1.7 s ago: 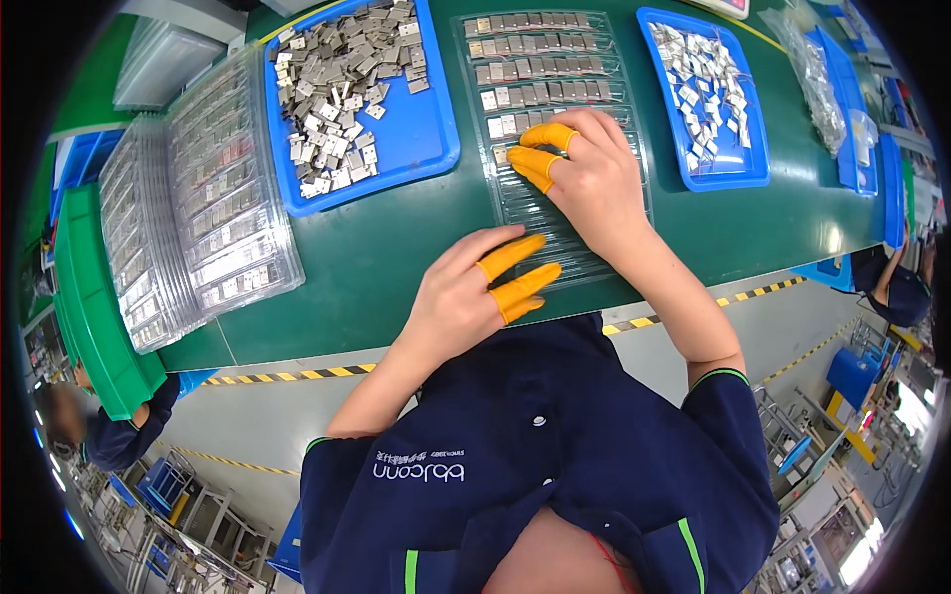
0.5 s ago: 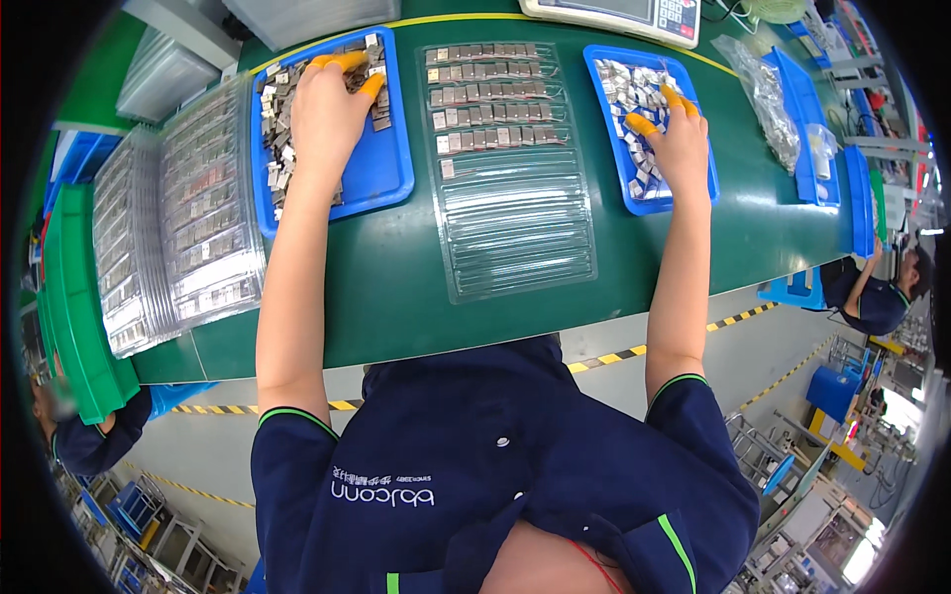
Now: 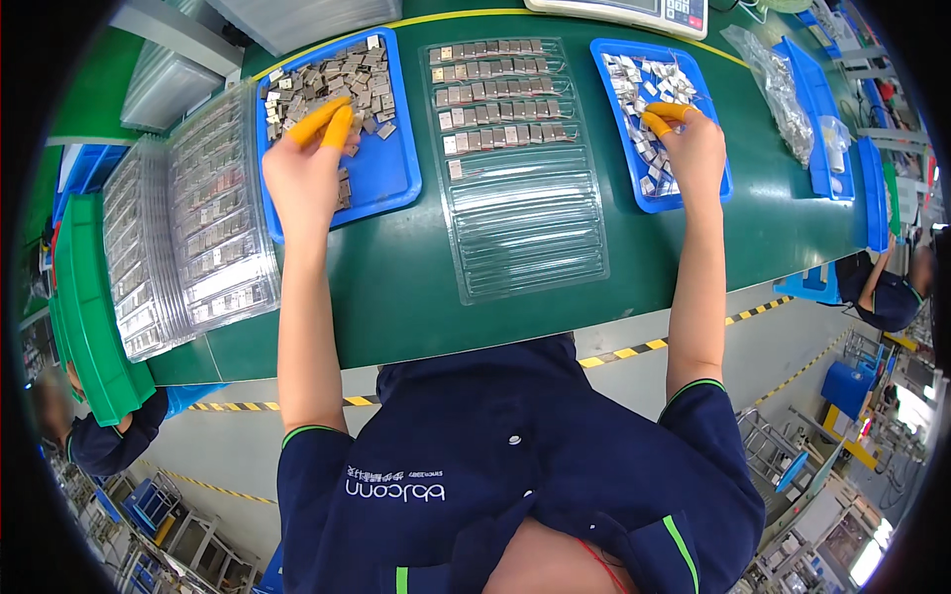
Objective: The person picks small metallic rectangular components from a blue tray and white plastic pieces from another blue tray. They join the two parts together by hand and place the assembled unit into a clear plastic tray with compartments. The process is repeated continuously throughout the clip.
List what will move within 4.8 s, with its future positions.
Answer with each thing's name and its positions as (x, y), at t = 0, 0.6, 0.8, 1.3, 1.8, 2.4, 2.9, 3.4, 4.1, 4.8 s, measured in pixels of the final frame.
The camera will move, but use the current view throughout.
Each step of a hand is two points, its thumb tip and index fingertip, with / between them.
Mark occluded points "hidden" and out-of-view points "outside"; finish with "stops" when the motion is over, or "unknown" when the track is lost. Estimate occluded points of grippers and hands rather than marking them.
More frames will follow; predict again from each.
small metal shell: hidden (378, 155) (377, 161) (374, 168) (422, 177) (455, 194) (461, 201) (468, 208) (501, 262) (480, 231)
white plastic piece with wires: hidden hidden hidden (680, 107) (574, 141) (474, 188) (476, 191) (486, 207) (519, 269) hidden
left hand: (345, 119)/(346, 108) (371, 172)/(361, 142) (368, 178)/(358, 152) (365, 198)/(358, 165) (420, 197)/(408, 163) (443, 208)/(439, 180) unknown
right hand: (654, 121)/(665, 110) (687, 130)/(702, 131) (694, 115)/(703, 110) (680, 117)/(692, 113) (580, 155)/(585, 140) (498, 201)/(496, 175) (502, 210)/(500, 183) (508, 210)/(505, 192) (526, 273)/(516, 245) (503, 241)/(499, 216)

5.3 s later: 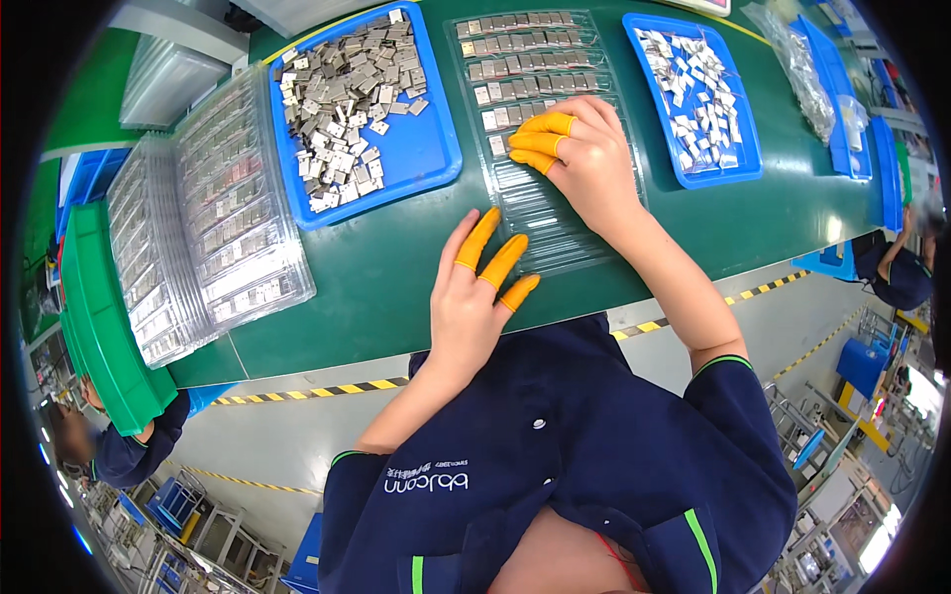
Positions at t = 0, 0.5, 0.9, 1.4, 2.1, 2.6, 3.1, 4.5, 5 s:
small metal shell: hidden hidden hidden (433, 134) (510, 162) (502, 168) (515, 198) (524, 142) (524, 142)
white plastic piece with wires: hidden hidden (676, 119) (676, 110) (531, 153) (526, 169) (532, 208) hidden hidden
left hand: (524, 281)/(520, 245) (392, 163)/(380, 139) (373, 125)/(349, 119) (432, 146)/(423, 133) (500, 182)/(505, 169) (496, 189)/(494, 167) (507, 217)/(515, 204) (377, 142)/(353, 133) (380, 135)/(369, 132)
right hand: (530, 156)/(526, 142) (694, 122)/(703, 102) (686, 131)/(696, 119) (682, 120)/(688, 109) (549, 163)/(554, 136) (548, 176)/(547, 155) (538, 214)/(526, 181) (687, 122)/(699, 104) (694, 116)/(704, 110)

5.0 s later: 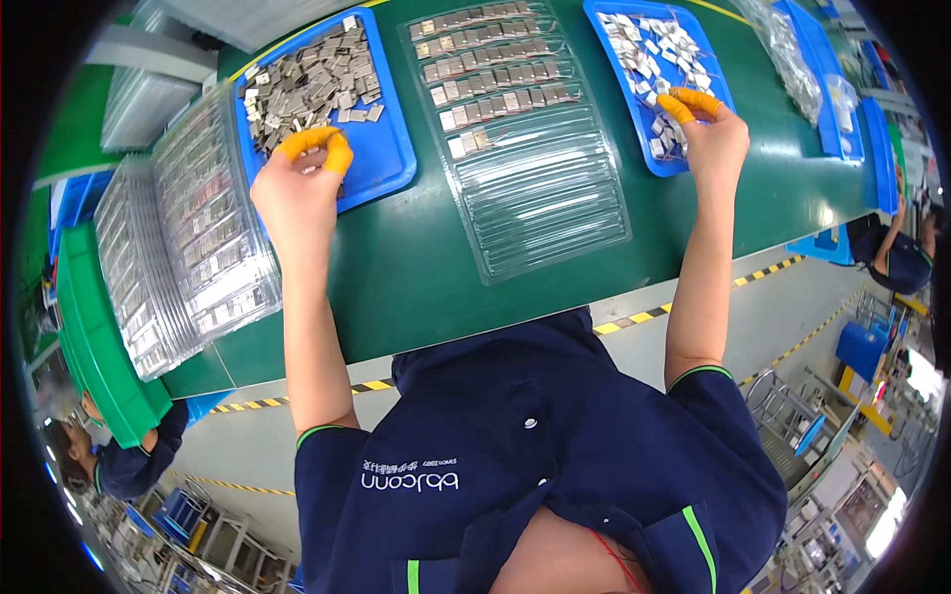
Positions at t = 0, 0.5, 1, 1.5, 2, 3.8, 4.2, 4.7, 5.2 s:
small metal shell: hidden (399, 151) (461, 164) (484, 178) (496, 207) (494, 134) stops
white plastic piece with wires: (652, 98) (663, 100) (498, 156) (503, 179) (506, 216) hidden hidden hidden hidden
small metal shell: hidden hidden hidden hidden hidden hidden (430, 149) (463, 183) (509, 221)
white plastic piece with wires: hidden hidden hidden hidden hidden (659, 92) (514, 143) (483, 178) (526, 228)
left hand: (341, 142)/(331, 140) (396, 162)/(392, 136) (444, 184)/(438, 154) (475, 197)/(461, 164) (480, 221)/(483, 190) (361, 130)/(345, 113) (416, 166)/(407, 142) (449, 201)/(440, 175) (489, 228)/(488, 200)
right hand: (669, 102)/(680, 94) (668, 98)/(675, 74) (516, 166)/(514, 139) (513, 195)/(509, 169) (510, 218)/(499, 196) (667, 104)/(677, 95) (533, 155)/(532, 136) (506, 192)/(501, 168) (528, 228)/(519, 198)

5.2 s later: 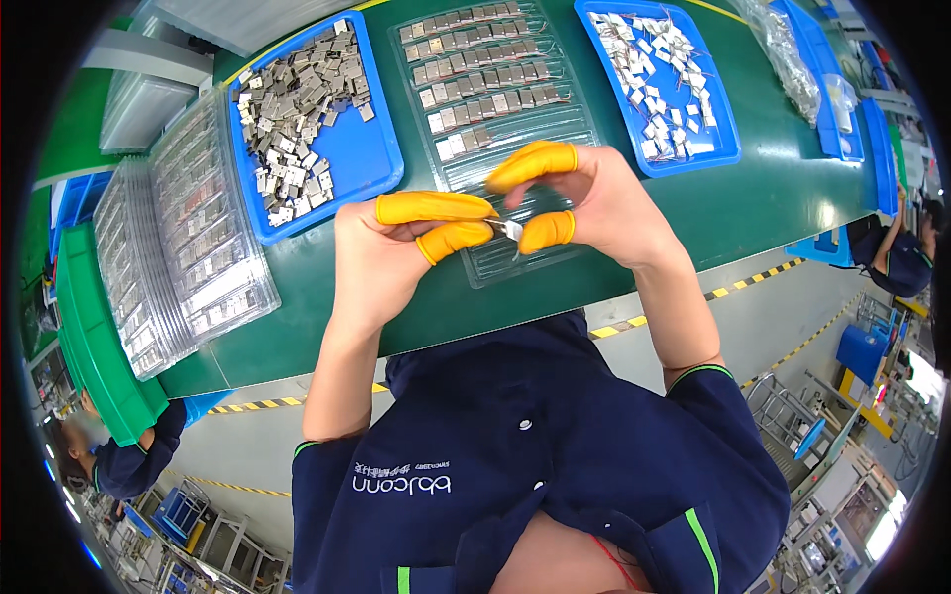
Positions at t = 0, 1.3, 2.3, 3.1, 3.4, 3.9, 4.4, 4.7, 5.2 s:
small metal shell: (496, 223) (498, 132) stops
small metal shell: hidden hidden hidden (334, 128) (358, 143) (446, 161) (458, 165) (466, 176) (487, 224)
white plastic piece with wires: hidden hidden hidden (665, 92) (678, 91) (529, 131) (483, 165) (485, 176) (500, 232)
left hand: (475, 230)/(474, 203) (320, 145)/(310, 124) (319, 132)/(297, 129) (332, 141)/(323, 130) (351, 162)/(339, 137) (434, 178)/(426, 149) (447, 189)/(436, 160) (450, 193)/(441, 166) (465, 235)/(470, 208)
right hand: (514, 231)/(505, 200) (568, 112)/(568, 93) (665, 125)/(676, 113) (679, 100)/(687, 91) (685, 93)/(689, 86) (534, 145)/(530, 106) (498, 175)/(494, 157) (500, 181)/(495, 163) (501, 233)/(477, 199)

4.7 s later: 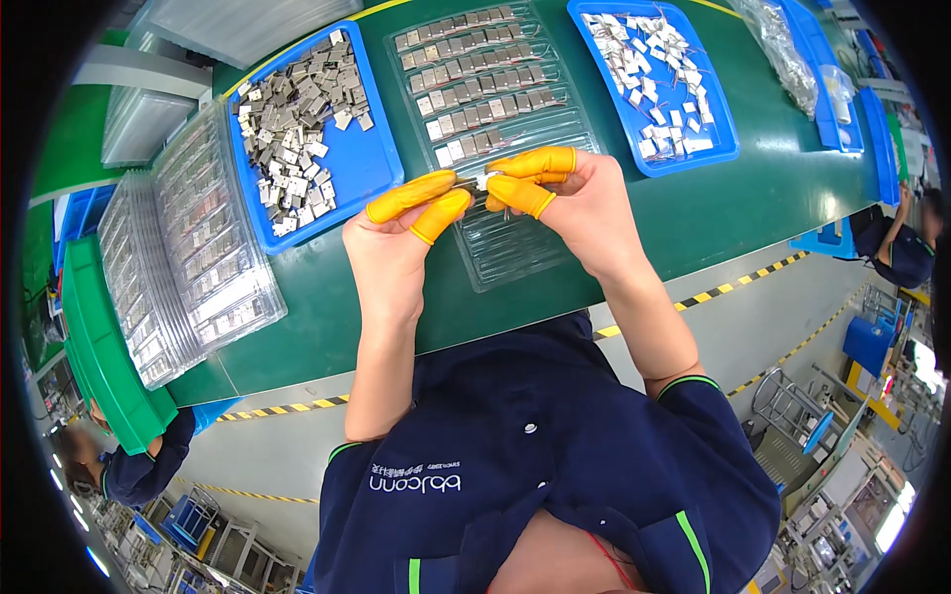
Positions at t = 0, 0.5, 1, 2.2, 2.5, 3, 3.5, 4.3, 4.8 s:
small metal shell: (465, 183) (487, 230) (480, 168) (509, 134) stops
white plastic piece with wires: (484, 181) (500, 237) hidden hidden hidden hidden hidden hidden hidden
small metal shell: hidden hidden hidden hidden hidden (430, 165) (468, 186) (530, 163) hidden
white plastic piece with wires: hidden hidden hidden hidden (672, 95) (583, 130) (491, 185) hidden hidden
left hand: (450, 199)/(441, 173) (466, 241)/(471, 214) (458, 193)/(456, 167) (341, 132)/(319, 123) (333, 126)/(318, 117) (424, 180)/(416, 152) (461, 205)/(455, 177) (478, 188)/(476, 178) (485, 207)/(481, 209)
right hand: (499, 186)/(493, 168) (501, 238)/(477, 205) (507, 173)/(507, 152) (661, 114)/(674, 103) (671, 107)/(679, 91) (594, 143)/(586, 120) (516, 196)/(513, 173) (536, 189)/(533, 162) (532, 204)/(529, 166)

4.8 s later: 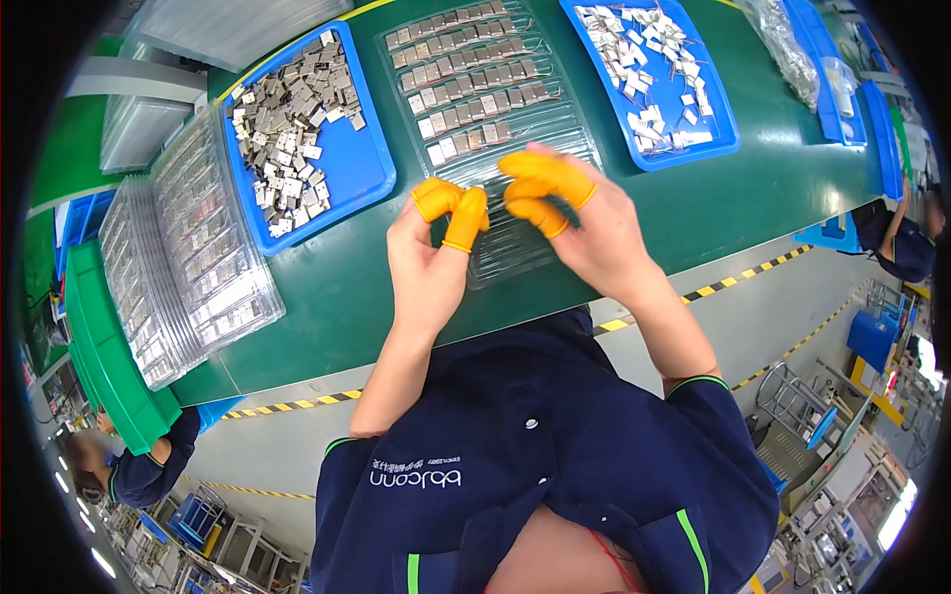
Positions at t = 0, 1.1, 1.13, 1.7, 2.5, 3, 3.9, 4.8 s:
small metal shell: hidden hidden hidden hidden (454, 170) (463, 184) (492, 183) (519, 128)
white plastic piece with wires: hidden hidden hidden (655, 95) (485, 159) (485, 181) hidden hidden
left hand: (478, 204)/(475, 207) (338, 134)/(314, 119) (340, 130)/(316, 116) (328, 133)/(313, 125) (446, 191)/(431, 158) (452, 204)/(440, 174) (482, 202)/(477, 174) (320, 183)/(311, 162)
right hand: (526, 200)/(521, 163) (658, 114)/(671, 94) (659, 116)/(672, 98) (664, 101)/(669, 88) (504, 172)/(499, 145) (506, 185)/(495, 162) (522, 186)/(519, 167) (545, 136)/(536, 122)

